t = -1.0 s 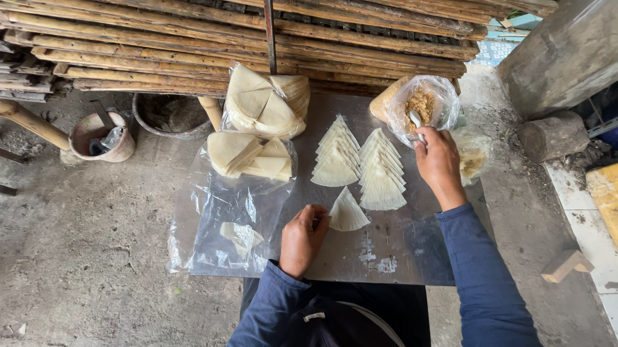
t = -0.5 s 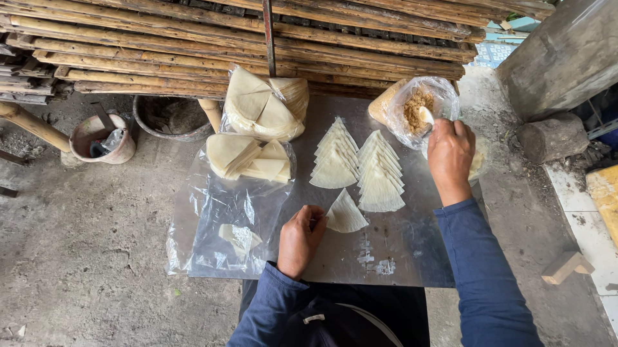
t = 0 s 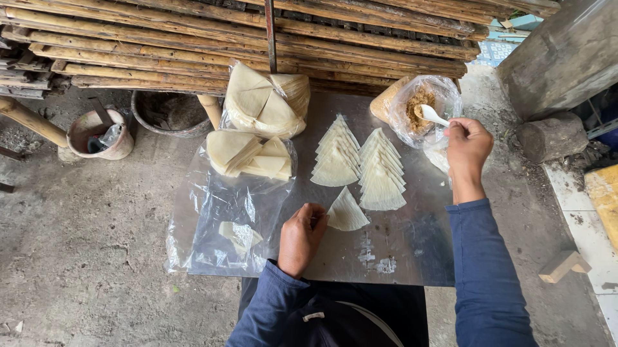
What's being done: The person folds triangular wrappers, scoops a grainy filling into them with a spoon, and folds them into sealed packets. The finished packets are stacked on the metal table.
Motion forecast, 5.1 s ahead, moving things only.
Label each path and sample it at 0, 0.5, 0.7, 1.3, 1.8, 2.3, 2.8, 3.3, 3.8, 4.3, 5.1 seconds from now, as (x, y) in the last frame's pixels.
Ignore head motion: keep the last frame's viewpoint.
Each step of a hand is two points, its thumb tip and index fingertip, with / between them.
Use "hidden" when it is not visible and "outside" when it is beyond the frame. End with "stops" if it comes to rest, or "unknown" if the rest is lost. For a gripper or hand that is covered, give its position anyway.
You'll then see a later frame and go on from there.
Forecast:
white plastic spoon: (434, 117) (405, 159) (373, 199) (354, 210) (354, 214) (357, 212) (353, 214) (430, 132) (421, 119) stops
left hand: (326, 216)/(320, 211) (323, 216)/(318, 209) (323, 216)/(318, 209) (321, 214)/(317, 208) (322, 215)/(317, 209) (323, 216)/(319, 210) (324, 216)/(320, 211) (327, 216)/(323, 210) (329, 215)/(328, 206) (335, 218)/(333, 208) (336, 220)/(338, 211)
right hand: (454, 122)/(450, 120) (430, 171)/(428, 165) (397, 203)/(391, 199) (379, 223)/(374, 217) (380, 231)/(372, 222) (380, 226)/(375, 219) (379, 231)/(371, 223) (459, 156)/(452, 150) (372, 223)/(370, 209) (364, 221)/(357, 212) (352, 222)/(347, 214)

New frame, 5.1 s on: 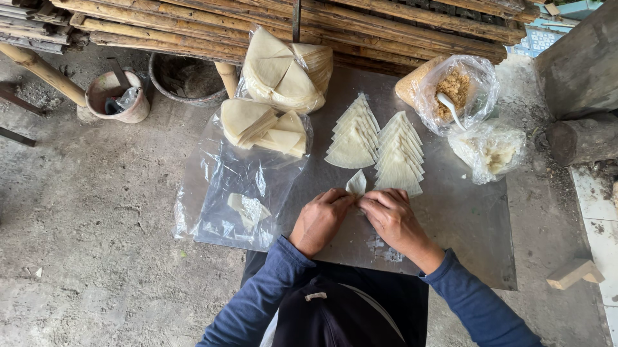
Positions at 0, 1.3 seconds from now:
left hand: (348, 207)/(351, 198) (354, 191)/(351, 185)
right hand: (364, 210)/(360, 201) (364, 195)/(364, 191)

